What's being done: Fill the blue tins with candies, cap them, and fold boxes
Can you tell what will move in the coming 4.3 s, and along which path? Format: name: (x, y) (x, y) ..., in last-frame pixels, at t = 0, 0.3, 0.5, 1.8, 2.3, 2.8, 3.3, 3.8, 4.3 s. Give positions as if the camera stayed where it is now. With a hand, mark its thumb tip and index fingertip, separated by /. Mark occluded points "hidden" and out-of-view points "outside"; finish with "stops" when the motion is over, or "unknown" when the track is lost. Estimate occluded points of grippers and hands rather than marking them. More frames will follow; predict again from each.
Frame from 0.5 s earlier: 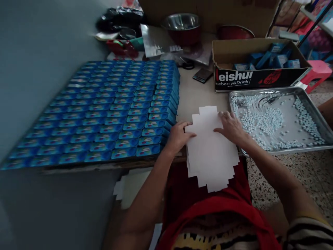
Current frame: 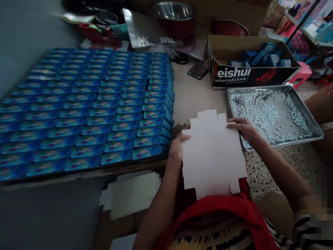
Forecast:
blue and white folding box: (213, 154) (211, 154) (212, 155) (214, 148) (216, 130) (207, 148) (212, 154) stops
left hand: (191, 136)/(194, 125) (197, 136)/(201, 128) (198, 130)/(201, 131) (201, 127)/(198, 117) (178, 178)/(164, 177) (191, 137)/(190, 127) (201, 141)/(200, 138) (200, 126)/(201, 128) (202, 132)/(202, 131)
right hand: (227, 125)/(226, 123) (219, 129)/(215, 129) (215, 127)/(214, 129) (197, 130)/(196, 127) (243, 122)/(241, 110) (210, 130)/(214, 123) (219, 141)/(211, 133) (216, 131)/(213, 126) (208, 132)/(208, 128)

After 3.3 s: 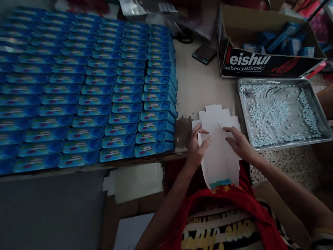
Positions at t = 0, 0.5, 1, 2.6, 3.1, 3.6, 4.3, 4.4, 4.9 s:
blue and white folding box: (220, 153) (222, 150) (220, 151) (216, 154) (216, 140) (214, 128) (214, 133) (223, 141) (219, 134)
left hand: (209, 139)/(207, 135) (208, 122)/(209, 125) (209, 128)/(210, 128) (206, 131)/(205, 118) (207, 148)/(208, 151) (213, 135)/(208, 134) (207, 141)/(207, 143) (207, 137)/(206, 142) (215, 141)/(217, 133)
right hand: (228, 139)/(220, 130) (224, 128)/(221, 122) (215, 128)/(215, 123) unknown

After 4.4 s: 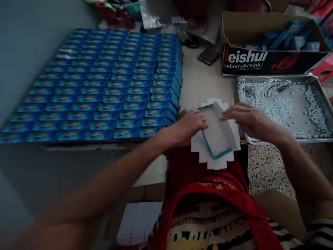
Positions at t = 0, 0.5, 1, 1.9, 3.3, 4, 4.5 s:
blue and white folding box: (216, 130) (213, 124) (214, 128) (196, 71) (202, 75) stops
left hand: (203, 128)/(202, 133) (209, 131)/(212, 124) (210, 138)/(208, 136) (212, 114)/(208, 101) (203, 104)/(207, 102) (200, 109)/(198, 104) (198, 114)/(202, 97)
right hand: (228, 126)/(217, 125) (219, 130)/(212, 130) (218, 138)/(218, 138) (204, 77)/(202, 71) (218, 105)/(216, 108) (227, 108)/(224, 102) (226, 106)/(221, 97)

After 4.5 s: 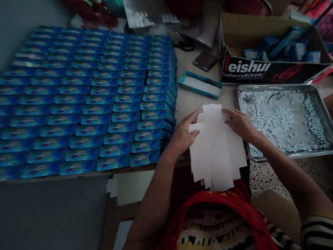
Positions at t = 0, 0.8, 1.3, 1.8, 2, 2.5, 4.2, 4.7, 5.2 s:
blue and white folding box: (217, 147) (220, 146) (222, 152) (220, 150) (220, 150) (220, 150) (215, 141) (220, 159) (223, 160)
left hand: (198, 131)/(201, 111) (206, 124)/(192, 104) (202, 138)/(202, 125) (205, 125)/(207, 119) (205, 119)/(205, 120) (204, 120)/(206, 121) (197, 138)/(193, 130) (203, 146)/(207, 144) (213, 149)/(217, 136)
right hand: (227, 120)/(221, 110) (238, 125)/(234, 122) (242, 129)/(241, 116) (222, 122)/(218, 122) (218, 120)/(215, 122) (217, 119)/(215, 121) (212, 122)/(211, 116) (227, 143)/(222, 135) (231, 140)/(227, 136)

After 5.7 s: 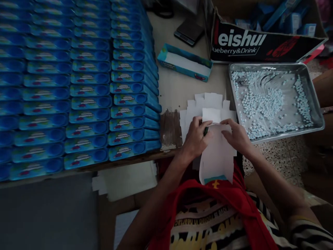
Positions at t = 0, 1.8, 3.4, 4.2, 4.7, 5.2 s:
blue and white folding box: (217, 148) (201, 128) (202, 132) (197, 129) stops
left hand: (212, 130)/(213, 123) (202, 140)/(204, 142) unknown

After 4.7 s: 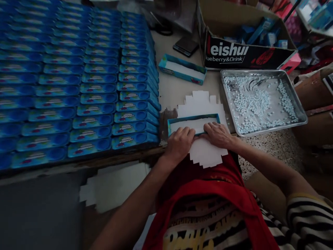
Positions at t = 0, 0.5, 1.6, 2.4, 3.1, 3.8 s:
blue and white folding box: (194, 126) (195, 125) (184, 44) stops
blue and white folding box: hidden hidden (204, 129) (204, 129) (208, 121) (203, 132)
left hand: (197, 135)/(192, 136) (197, 137)/(193, 136) (201, 65)/(197, 59) (232, 97)/(239, 85) (190, 90)/(184, 88) (191, 109)/(191, 102)
right hand: (200, 134)/(205, 131) (222, 126)/(222, 123) (233, 113)/(232, 116) (234, 128)/(234, 132) (219, 103)/(222, 97) (210, 107)/(210, 108)

